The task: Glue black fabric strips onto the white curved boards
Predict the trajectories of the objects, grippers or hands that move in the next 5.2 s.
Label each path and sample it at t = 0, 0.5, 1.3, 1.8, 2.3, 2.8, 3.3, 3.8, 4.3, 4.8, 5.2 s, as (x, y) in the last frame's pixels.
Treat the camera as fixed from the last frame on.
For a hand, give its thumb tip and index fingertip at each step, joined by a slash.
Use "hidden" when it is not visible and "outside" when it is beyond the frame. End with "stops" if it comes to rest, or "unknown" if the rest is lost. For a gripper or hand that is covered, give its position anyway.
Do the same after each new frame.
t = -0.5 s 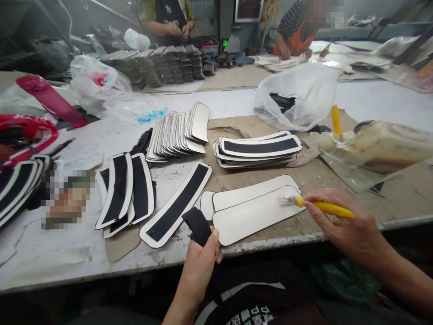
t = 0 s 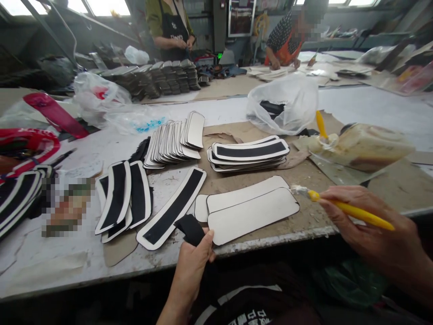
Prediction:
yellow-handled glue brush: (342, 207) (314, 227) (273, 256) (303, 220) (234, 216) (228, 216) (294, 208) (295, 203) (294, 204) stops
bunch of black fabric strips: (190, 230) (196, 247) (228, 258) (185, 268) (189, 227) (191, 224) (195, 225) (198, 225) (198, 224) stops
black fabric strip: hidden hidden (249, 242) (290, 222) (234, 227) (231, 224) (251, 221) stops
left hand: (216, 228)/(211, 237) (215, 246)/(226, 260) (256, 266)/(263, 262) (215, 263)/(214, 269) (211, 229)/(210, 234) (212, 226)/(210, 235) (216, 228)/(207, 248) (218, 227)/(213, 262) (218, 227)/(211, 249) (217, 228)/(211, 254) (220, 226)/(213, 261)

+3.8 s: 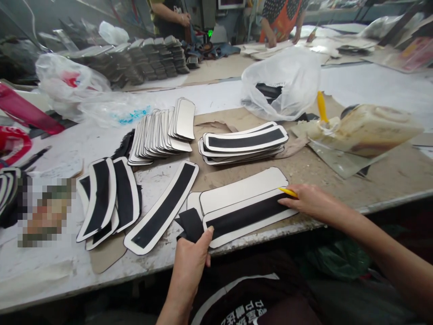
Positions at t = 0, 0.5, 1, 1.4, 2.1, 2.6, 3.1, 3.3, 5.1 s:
yellow-handled glue brush: (294, 194) (293, 195) (292, 195) (290, 195) (320, 197) (332, 211) (320, 218) (317, 220) (318, 213)
bunch of black fabric strips: (191, 225) (191, 224) (192, 224) (193, 221) (192, 223) (176, 238) (174, 250) (171, 249) (179, 243)
white curved board: (250, 218) (251, 216) (251, 216) (250, 216) (257, 214) (266, 219) (255, 226) (249, 227) (257, 216)
black fabric strip: (249, 217) (249, 216) (250, 215) (248, 216) (255, 214) (263, 219) (254, 226) (248, 226) (255, 216)
left hand: (213, 225)/(208, 263) (213, 225)/(206, 249) (212, 226)/(207, 255) (215, 223)/(208, 262) (215, 224)/(206, 254) (201, 240)/(193, 252) (193, 242)/(187, 262) (197, 240)/(189, 257) (193, 233)/(195, 244)
right hand: (281, 199)/(283, 197) (281, 198)/(281, 198) (281, 198)/(279, 198) (280, 200)/(281, 199) (290, 197)/(298, 204) (303, 193)/(316, 206) unknown

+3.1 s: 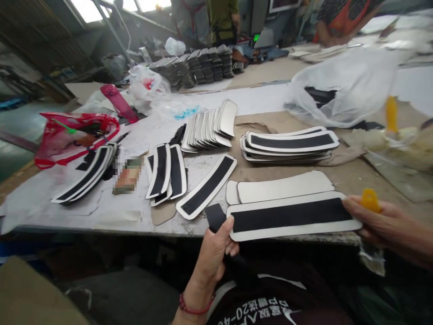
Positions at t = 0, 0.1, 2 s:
left hand: (233, 216)/(224, 232) (235, 216)/(226, 229) (232, 209)/(231, 220)

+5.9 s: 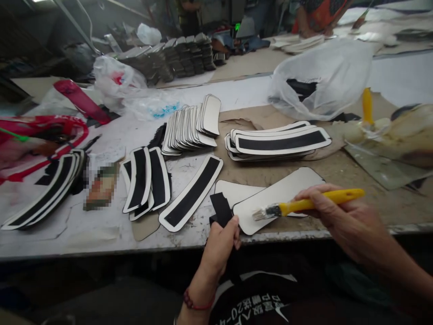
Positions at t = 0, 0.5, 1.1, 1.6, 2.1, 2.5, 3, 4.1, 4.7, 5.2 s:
yellow-handled glue brush: hidden (310, 196) (340, 183) (371, 203) (322, 230) (295, 250) hidden (251, 202) (329, 184) (318, 183)
bunch of black fabric strips: (221, 210) (219, 211) (217, 208) (217, 207) (217, 223) (241, 241) (261, 253) (214, 209) (218, 208) (221, 208)
white curved board: (279, 200) (274, 202) (270, 204) (272, 203) (275, 206) (275, 206) (275, 206) (276, 196) (272, 204) (270, 205)
black fabric strip: hidden hidden hidden hidden hidden (261, 232) hidden (271, 212) (278, 206) (268, 206)
left hand: (238, 215)/(235, 237) (236, 216)/(232, 238) (234, 215)/(227, 238) (236, 213)/(229, 238) (235, 229)/(243, 244) (271, 247)/(278, 254) (284, 270)/(292, 296) (235, 217)/(230, 226) (236, 217)/(227, 233) (239, 215)/(229, 235)

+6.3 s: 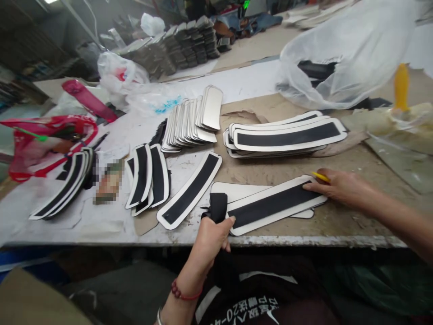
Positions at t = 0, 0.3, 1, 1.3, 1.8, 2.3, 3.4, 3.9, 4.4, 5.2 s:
yellow-handled glue brush: (326, 180) (323, 179) (359, 174) (344, 184) (378, 198) (356, 214) (361, 121) (368, 124) (393, 121) (377, 166)
bunch of black fabric strips: (217, 207) (216, 208) (216, 207) (216, 208) (199, 214) (188, 204) (188, 167) (191, 154) (194, 139) (195, 162)
white curved board: (276, 205) (275, 205) (275, 206) (272, 206) (282, 204) (270, 201) (274, 135) (278, 133) (280, 128) (275, 170)
black fabric strip: (275, 204) (274, 204) (275, 206) (271, 206) (281, 205) (269, 199) (275, 134) (279, 133) (279, 126) (275, 169)
left hand: (235, 217)/(226, 238) (235, 217)/(226, 236) (235, 215)/(224, 240) (234, 215)/(225, 240) (222, 215)/(219, 222) (209, 206)/(196, 229) (211, 173)/(204, 190) unknown
right hand: (303, 183)/(312, 182) (303, 183)/(310, 183) (327, 166)/(333, 183) (316, 179)/(330, 185) (328, 177)/(339, 181) (329, 174)/(338, 191) (331, 108)/(344, 124) (324, 114)/(340, 127) (343, 96)/(351, 113) (323, 153)/(334, 163)

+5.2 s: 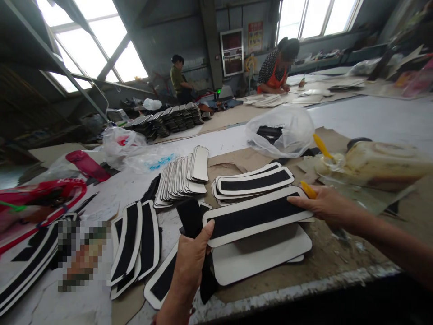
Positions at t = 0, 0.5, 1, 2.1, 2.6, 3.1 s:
yellow-handled glue brush: (321, 206) (325, 211) (330, 213) (321, 212) (331, 199) (290, 151)
bunch of black fabric strips: (191, 218) (201, 233) hidden hidden hidden (200, 161)
white curved board: (257, 217) (262, 223) (265, 225) (265, 214) (253, 196) (240, 176)
black fabric strip: (256, 216) (262, 222) (264, 224) hidden hidden (240, 176)
left hand: (215, 221)/(209, 229) (224, 232)/(216, 230) unknown
right hand: (286, 199)/(298, 205) (295, 205)/(301, 213) (301, 203)/(307, 214) (304, 226)/(299, 214) (312, 199)/(310, 205) (274, 153)/(277, 155)

